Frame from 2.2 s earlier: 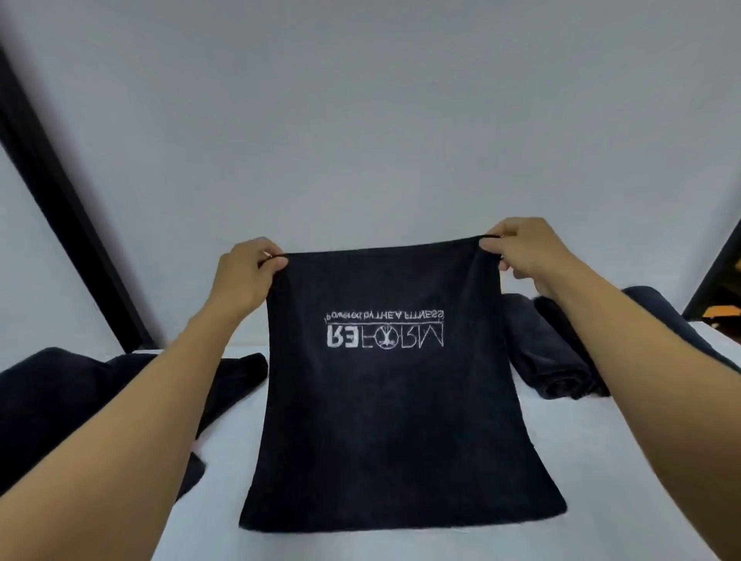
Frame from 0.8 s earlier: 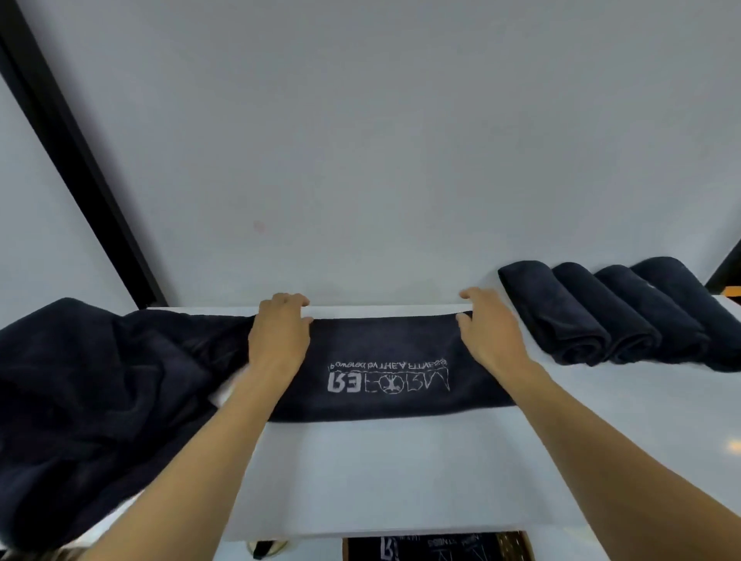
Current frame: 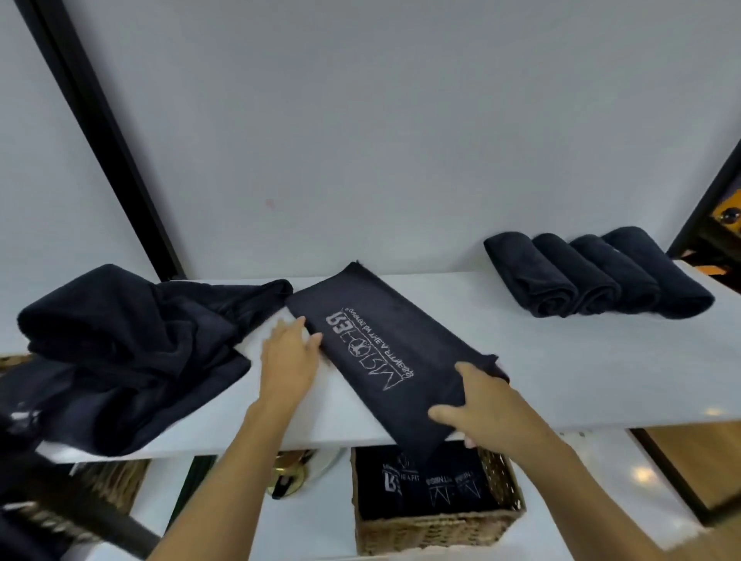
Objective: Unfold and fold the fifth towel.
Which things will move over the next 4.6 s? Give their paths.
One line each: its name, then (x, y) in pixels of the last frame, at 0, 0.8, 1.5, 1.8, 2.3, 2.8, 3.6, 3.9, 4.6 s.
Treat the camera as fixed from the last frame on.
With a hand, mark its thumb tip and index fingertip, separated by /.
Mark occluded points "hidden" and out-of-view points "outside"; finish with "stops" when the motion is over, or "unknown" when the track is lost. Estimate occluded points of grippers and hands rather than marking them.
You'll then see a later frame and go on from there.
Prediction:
navy towel with white logo: (391, 353) (388, 384) (382, 377) (380, 371) (380, 369) (371, 354) (387, 349) (384, 344) (390, 346)
left hand: (315, 333)/(302, 315) (369, 472)/(387, 447) (351, 429)/(345, 448) (345, 407)/(326, 443) (359, 406)/(347, 408) (353, 380)/(350, 390) (357, 363)/(350, 373) (360, 359)/(356, 347) (375, 364)/(370, 339)
right hand: (434, 412)/(454, 379) (454, 416)/(470, 359) (449, 419)/(448, 416) (434, 393)/(430, 370) (434, 422)/(420, 399) (417, 384)/(405, 377) (410, 401)/(402, 366) (414, 342)/(410, 342) (409, 342)/(406, 345)

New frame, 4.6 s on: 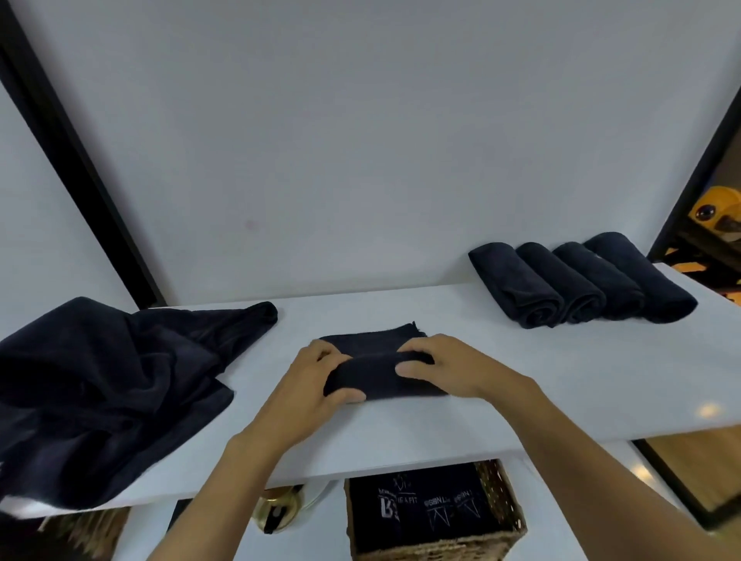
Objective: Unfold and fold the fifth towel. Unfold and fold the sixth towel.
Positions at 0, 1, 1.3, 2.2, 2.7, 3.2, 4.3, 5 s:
navy towel with white logo: (377, 368) (366, 340) (374, 320) (474, 290) stops
navy towel with white logo: (90, 364) (90, 364) (90, 364) (90, 364) (90, 364) (63, 361) (341, 246) (353, 106)
left hand: (362, 387)/(357, 361) (365, 350)/(351, 337) (366, 318)/(328, 303) (473, 285)/(469, 281) (274, 315)/(277, 313) (124, 374)/(123, 381) outside/(309, 10) outside
right hand: (396, 362)/(394, 365) (384, 361)/(381, 324) (388, 335)/(399, 323) (478, 274)/(478, 269) (289, 323)/(275, 306) (186, 367)/(171, 363) (367, 168)/(357, 157) outside

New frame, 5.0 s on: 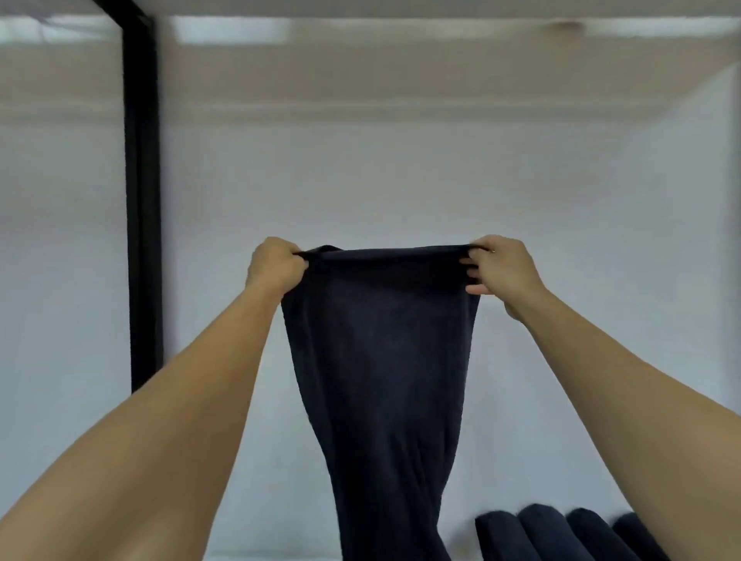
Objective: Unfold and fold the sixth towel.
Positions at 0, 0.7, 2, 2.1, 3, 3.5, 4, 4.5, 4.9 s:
navy towel with white logo: (384, 376) (383, 421) outside outside (383, 468) (385, 397) outside outside outside
left hand: (299, 264)/(306, 268) (273, 315)/(278, 311) outside outside (286, 297)/(289, 297) (294, 307)/(295, 309) outside outside outside
right hand: (476, 253)/(462, 249) (511, 315)/(519, 325) outside outside (513, 331)/(494, 337) (510, 327)/(478, 319) outside outside outside

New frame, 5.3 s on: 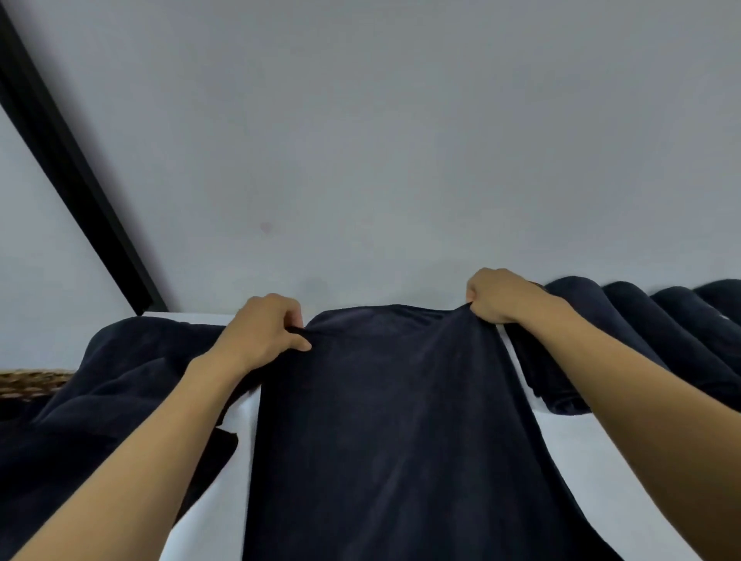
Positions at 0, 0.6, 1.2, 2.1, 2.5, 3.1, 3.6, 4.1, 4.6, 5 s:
navy towel with white logo: (405, 440) (399, 429) (401, 432) (420, 413) (409, 445) (397, 402) (405, 423) (392, 466) (395, 483) (396, 470)
left hand: (309, 347)/(298, 335) (301, 330)/(292, 329) (304, 320)/(304, 301) (214, 378)/(222, 358) (271, 372)/(276, 369) (377, 396)/(363, 350) (278, 384)/(324, 363) (372, 363)/(368, 340) outside (329, 534)/(338, 547)
right hand: (487, 303)/(480, 308) (452, 314)/(455, 314) (446, 320)/(462, 309) (636, 400)/(643, 380) (560, 392)/(575, 405) (426, 388)/(423, 356) (459, 439)/(477, 418) (477, 540)/(458, 531) outside (473, 534)/outside

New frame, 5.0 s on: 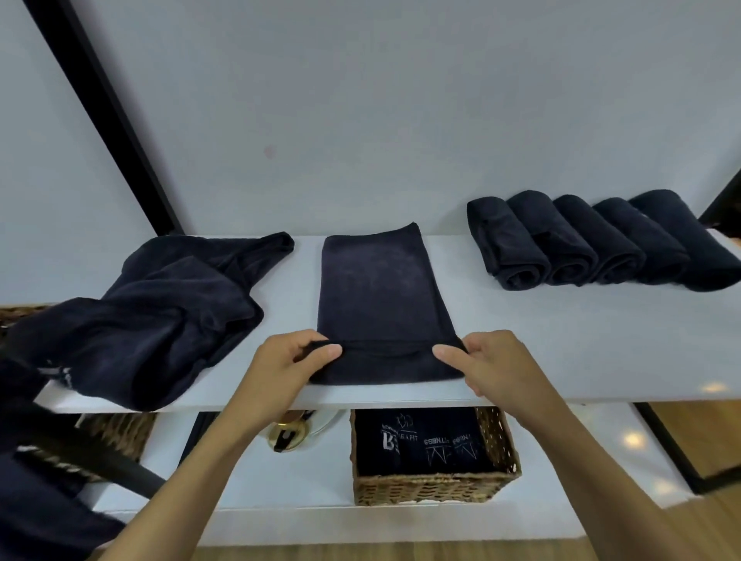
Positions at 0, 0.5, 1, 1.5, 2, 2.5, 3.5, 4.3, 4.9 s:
navy towel with white logo: (382, 307) (380, 304) (397, 301) (398, 290) (394, 279) (396, 271) (405, 258) (435, 231) (456, 240)
left hand: (336, 347)/(342, 355) (345, 338)/(347, 333) (352, 337)/(364, 328) (373, 337)/(360, 321) (369, 294)/(374, 299) (379, 271)/(378, 278) (386, 280)/(385, 246) (431, 235)/(423, 216) (438, 241)/(429, 226)
right hand: (437, 345)/(477, 367) (417, 381)/(407, 362) (422, 337)/(413, 331) (410, 324)/(403, 318) (410, 318)/(402, 298) (400, 302)/(403, 286) (406, 241)/(394, 243) (437, 231)/(445, 241) (461, 229)/(469, 229)

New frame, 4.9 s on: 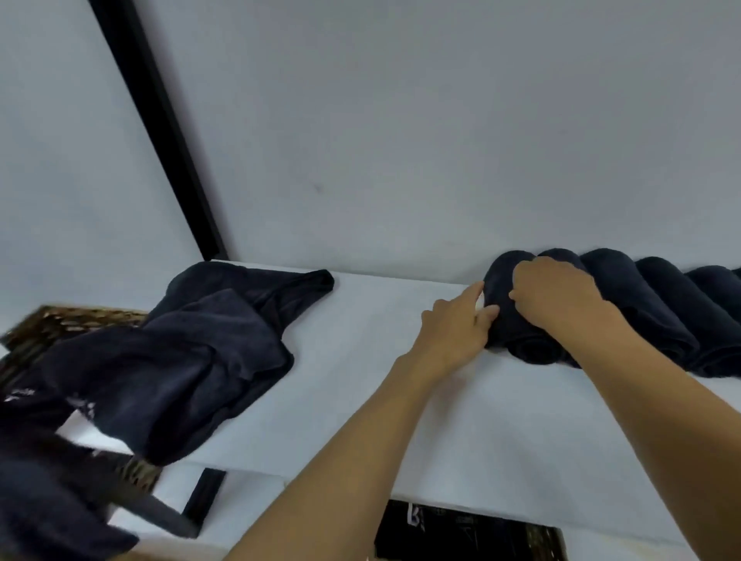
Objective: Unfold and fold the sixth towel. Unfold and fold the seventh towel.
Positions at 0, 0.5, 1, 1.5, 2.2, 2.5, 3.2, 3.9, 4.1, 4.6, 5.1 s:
navy towel with white logo: (515, 310) (526, 323) stops
navy towel with white logo: (168, 370) (206, 372) (239, 362) (324, 287) (409, 207) (448, 247) (423, 272) (401, 211) (402, 154) (377, 271) (372, 391)
left hand: (492, 306)/(481, 284) (180, 354)/(163, 313) (200, 307)/(220, 282) (280, 174)/(251, 181) (347, 48)/(343, 78) outside outside/(417, 42) (249, 11)/(252, 24) outside (213, 236)/(231, 240) (294, 355)/(282, 370)
right hand: (519, 293)/(528, 293) (192, 364)/(221, 304) (212, 306)/(214, 305) (308, 120)/(299, 76) outside outside outside (564, 97)/(557, 104) outside (542, 258)/(524, 258) (474, 373)/(468, 380)

